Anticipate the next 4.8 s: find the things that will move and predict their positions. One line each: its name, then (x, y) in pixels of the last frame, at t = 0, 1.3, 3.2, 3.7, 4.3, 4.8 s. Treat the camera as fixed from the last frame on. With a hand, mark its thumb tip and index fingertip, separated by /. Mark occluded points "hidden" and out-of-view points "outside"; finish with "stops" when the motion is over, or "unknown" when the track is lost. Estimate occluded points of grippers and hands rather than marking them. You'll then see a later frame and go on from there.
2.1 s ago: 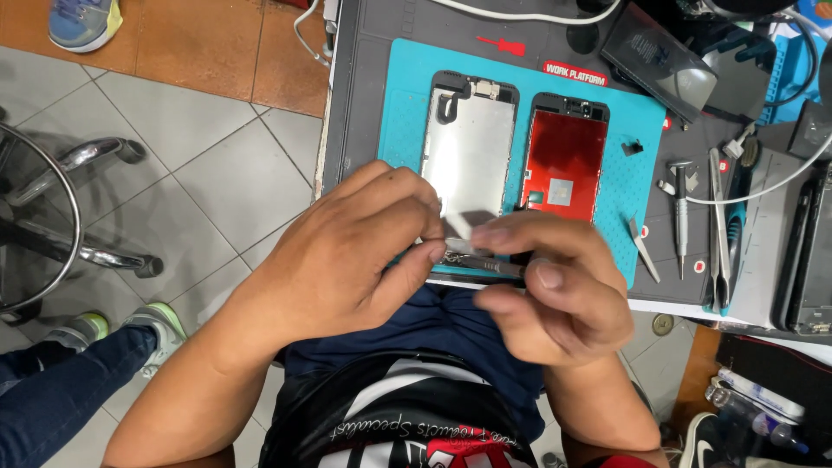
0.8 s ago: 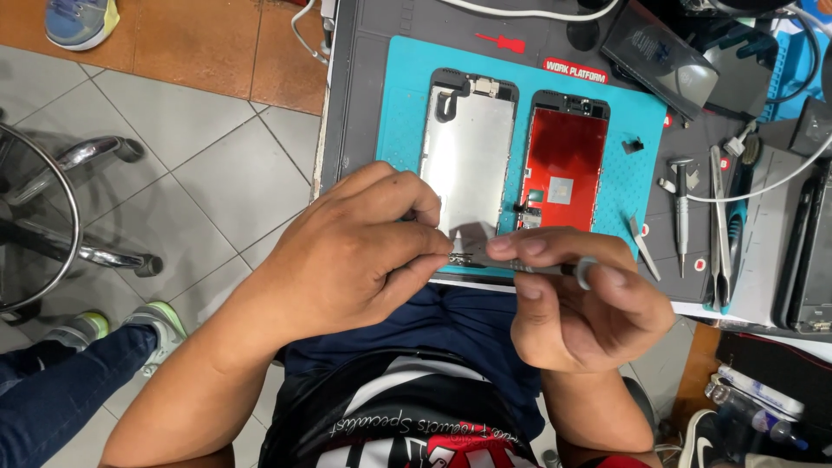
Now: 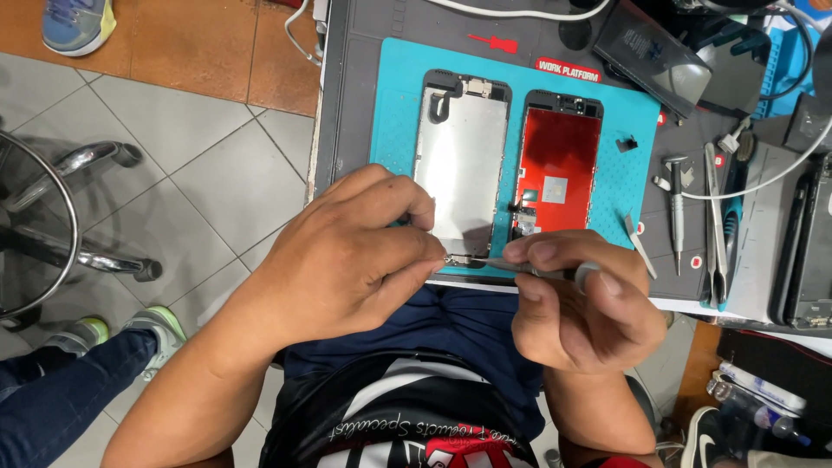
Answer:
silver precision screwdriver: (526, 268) (527, 283) (527, 288) (522, 287) (528, 275) (530, 277)
left hand: (436, 249)/(432, 263) (436, 21)/(436, 28) unknown
right hand: (539, 278)/(605, 280) (528, 297)/(562, 313) (505, 321)/(562, 321) (501, 322)/(559, 324) (533, 277)/(564, 293) (515, 302)/(575, 295)

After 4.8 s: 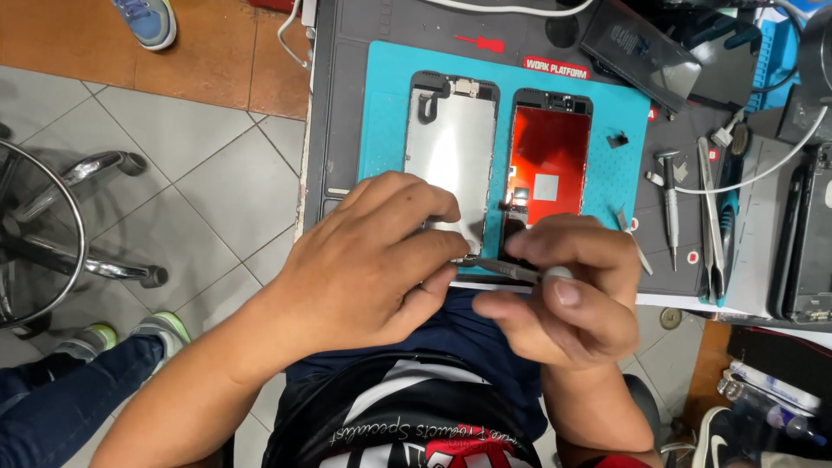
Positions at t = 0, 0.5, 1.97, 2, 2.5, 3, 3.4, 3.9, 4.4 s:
silver precision screwdriver: (515, 272) (525, 266) (593, 254) (592, 254) (590, 257) (607, 263) (594, 325) (499, 314) (490, 311)
left hand: (452, 265)/(460, 246) (459, 271)/(460, 238) (425, 6)/(405, 9) (422, 14)/(409, 12) (421, 27)/(426, 35) unknown
right hand: (502, 297)/(558, 287) (533, 275)/(577, 282) (587, 264)/(688, 270) (587, 264)/(688, 270) (583, 263)/(681, 271) (598, 272)/(709, 263) (581, 338)/(623, 330) (488, 314)/(471, 277) (481, 306)/(460, 267)

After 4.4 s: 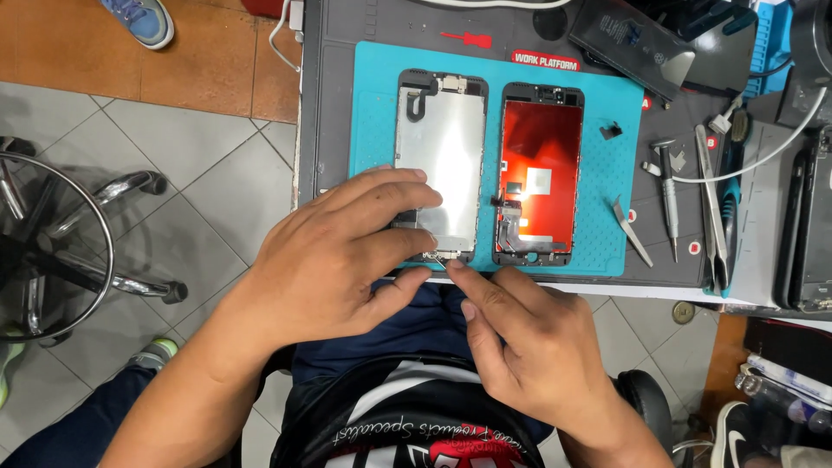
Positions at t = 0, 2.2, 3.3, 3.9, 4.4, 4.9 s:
phone screen with silver backplate: (438, 166) (438, 166) (418, 221) (373, 244) (381, 235) (379, 235)
silver precision screwdriver: (484, 309) (583, 320) (669, 217) stops
flat metal pry tool: (632, 234) (632, 234) (655, 250) (594, 293) (504, 282) (499, 275)
left hand: (428, 265)/(422, 245) (382, 17)/(391, 24) (369, 258)/(391, 192) (363, 288)/(389, 198) (429, 220)/(409, 213) (416, 205)/(426, 224)
right hand: (477, 305)/(454, 266) (554, 321)/(560, 284) (668, 239)/(667, 231) (570, 303)/(555, 266) (504, 277)/(483, 261) (499, 271)/(477, 255)

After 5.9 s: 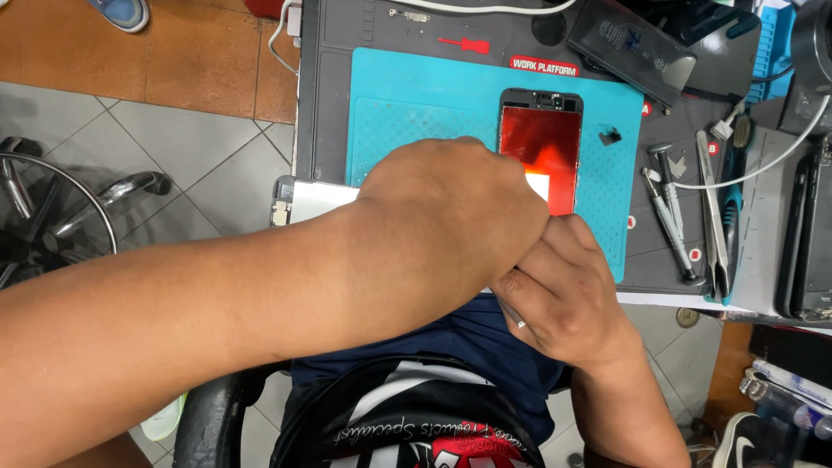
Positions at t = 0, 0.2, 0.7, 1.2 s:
flat metal pry tool: (499, 294) (506, 304) (507, 313) (509, 310)
left hand: (468, 257)/(473, 259) (473, 255)/(483, 263) (455, 233)/(462, 250) (449, 233)/(454, 257)
right hand: (507, 258)/(494, 275) (511, 259)/(496, 276) (519, 269)/(508, 284) (501, 269)/(487, 270)

